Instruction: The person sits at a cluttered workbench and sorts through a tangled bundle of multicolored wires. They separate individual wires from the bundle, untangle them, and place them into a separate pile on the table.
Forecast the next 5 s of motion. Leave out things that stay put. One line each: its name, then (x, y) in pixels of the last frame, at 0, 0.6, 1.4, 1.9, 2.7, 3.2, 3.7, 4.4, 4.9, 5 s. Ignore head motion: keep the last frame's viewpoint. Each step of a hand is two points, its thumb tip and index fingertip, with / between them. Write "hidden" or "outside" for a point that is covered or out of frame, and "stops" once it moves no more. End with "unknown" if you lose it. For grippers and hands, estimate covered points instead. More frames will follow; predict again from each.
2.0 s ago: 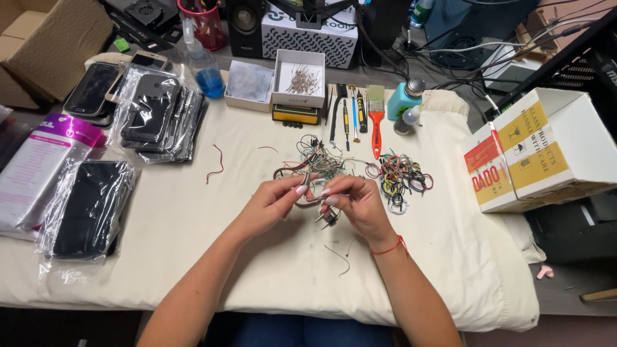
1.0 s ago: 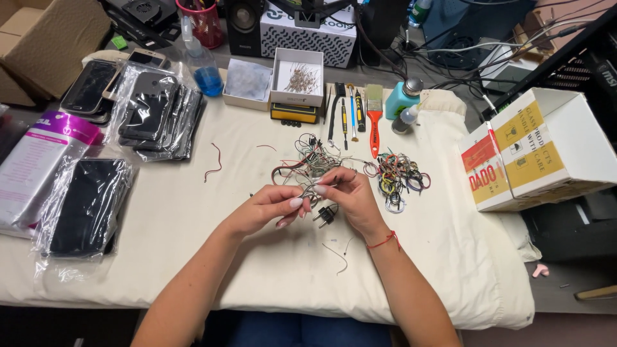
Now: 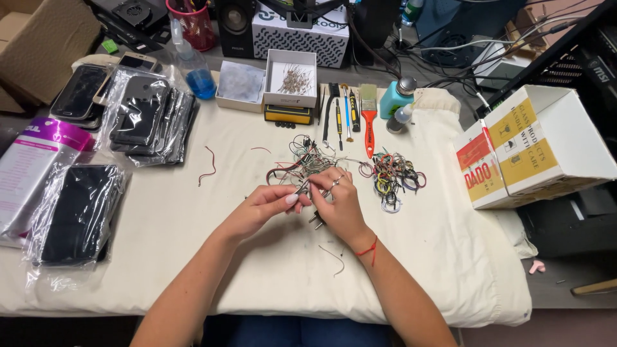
left hand: (294, 198)/(307, 205) (293, 189)/(301, 182) (291, 184)/(294, 171) (295, 187)/(300, 176) stops
right hand: (312, 184)/(308, 181) (314, 179)/(311, 174) (312, 179)/(306, 174) (311, 186)/(307, 181) (308, 185)/(303, 183) (306, 190)/(301, 184) (308, 194)/(296, 193) (301, 195)/(299, 192) (306, 193)/(303, 192) (307, 193)/(304, 190)

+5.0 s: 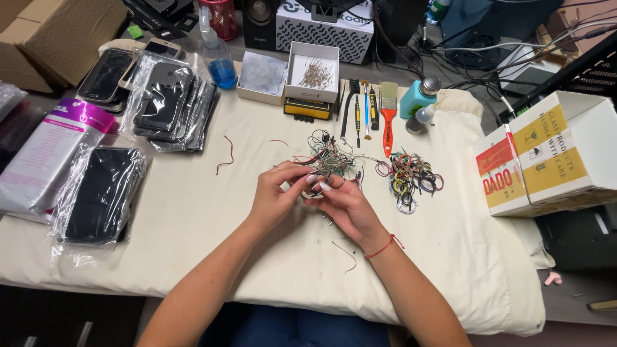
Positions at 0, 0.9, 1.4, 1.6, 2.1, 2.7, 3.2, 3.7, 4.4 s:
short black and white wire strand: (315, 185) (312, 174) (313, 169) (312, 172) (315, 176) (317, 176) (319, 178) stops
left hand: (312, 178)/(316, 171) (305, 171)/(307, 163) (301, 169)/(303, 161) (304, 168)/(306, 160) (310, 173)/(312, 164) (313, 177)/(311, 168) (316, 183)/(316, 174) (315, 183)/(314, 175) (313, 187)/(316, 181)
right hand: (322, 187)/(319, 184) (322, 185)/(327, 167) (336, 184)/(341, 172) (331, 181)/(325, 175) (325, 183)/(325, 175) (329, 177)/(325, 167) (331, 175)/(325, 167) (329, 175)/(328, 167) (331, 176)/(331, 168)

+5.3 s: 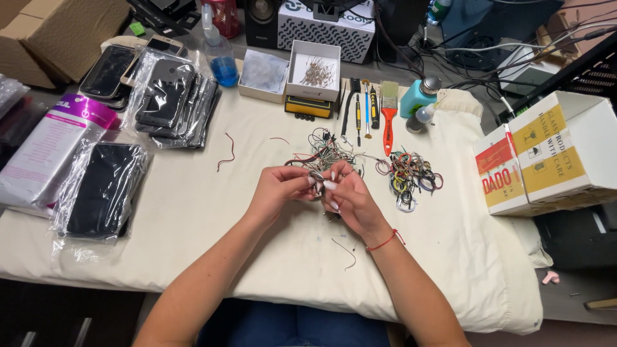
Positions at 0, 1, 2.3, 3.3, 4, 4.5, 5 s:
right hand: (327, 184)/(335, 175) (323, 187)/(331, 170) (321, 189)/(316, 177) (323, 182)/(321, 177) (330, 179)/(327, 173) (325, 181)/(322, 177) (322, 185)/(319, 181)

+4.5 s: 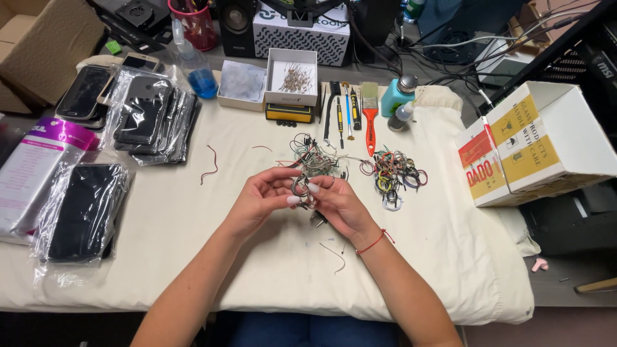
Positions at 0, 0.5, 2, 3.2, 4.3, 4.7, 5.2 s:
left hand: (296, 201)/(299, 172) (294, 192)/(294, 178) (296, 184)/(285, 169) (304, 189)/(303, 181) (301, 184)/(295, 161) (301, 186)/(297, 168) (301, 186)/(303, 169)

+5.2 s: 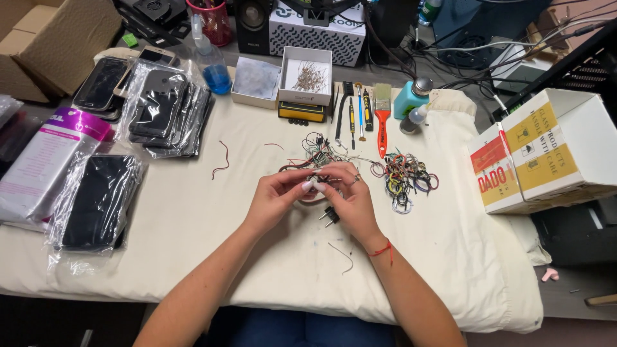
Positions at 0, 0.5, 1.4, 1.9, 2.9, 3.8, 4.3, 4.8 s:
left hand: (312, 185)/(314, 168) (312, 190)/(308, 165) (315, 195)/(308, 161) (313, 192)/(303, 160) (314, 192)/(307, 167) (316, 191)/(304, 184) (305, 180)/(285, 183) (311, 187)/(294, 191)

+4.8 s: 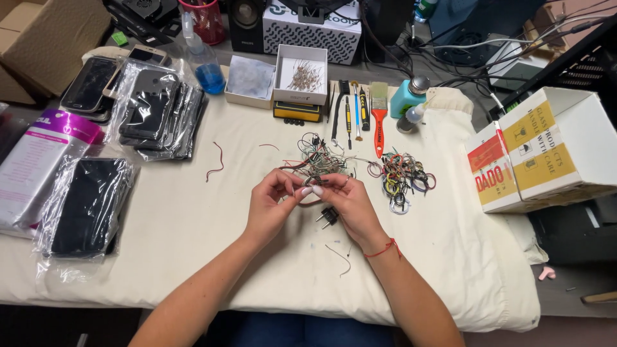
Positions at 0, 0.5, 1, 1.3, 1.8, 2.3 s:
left hand: (307, 189)/(290, 193) (304, 187)/(287, 193) (303, 188)/(290, 186) (306, 190)/(296, 182) (307, 191)/(311, 175) (307, 192)/(311, 175)
right hand: (312, 189)/(315, 179) (314, 191)/(317, 182) (311, 188)/(319, 168) (319, 182)/(315, 179) stops

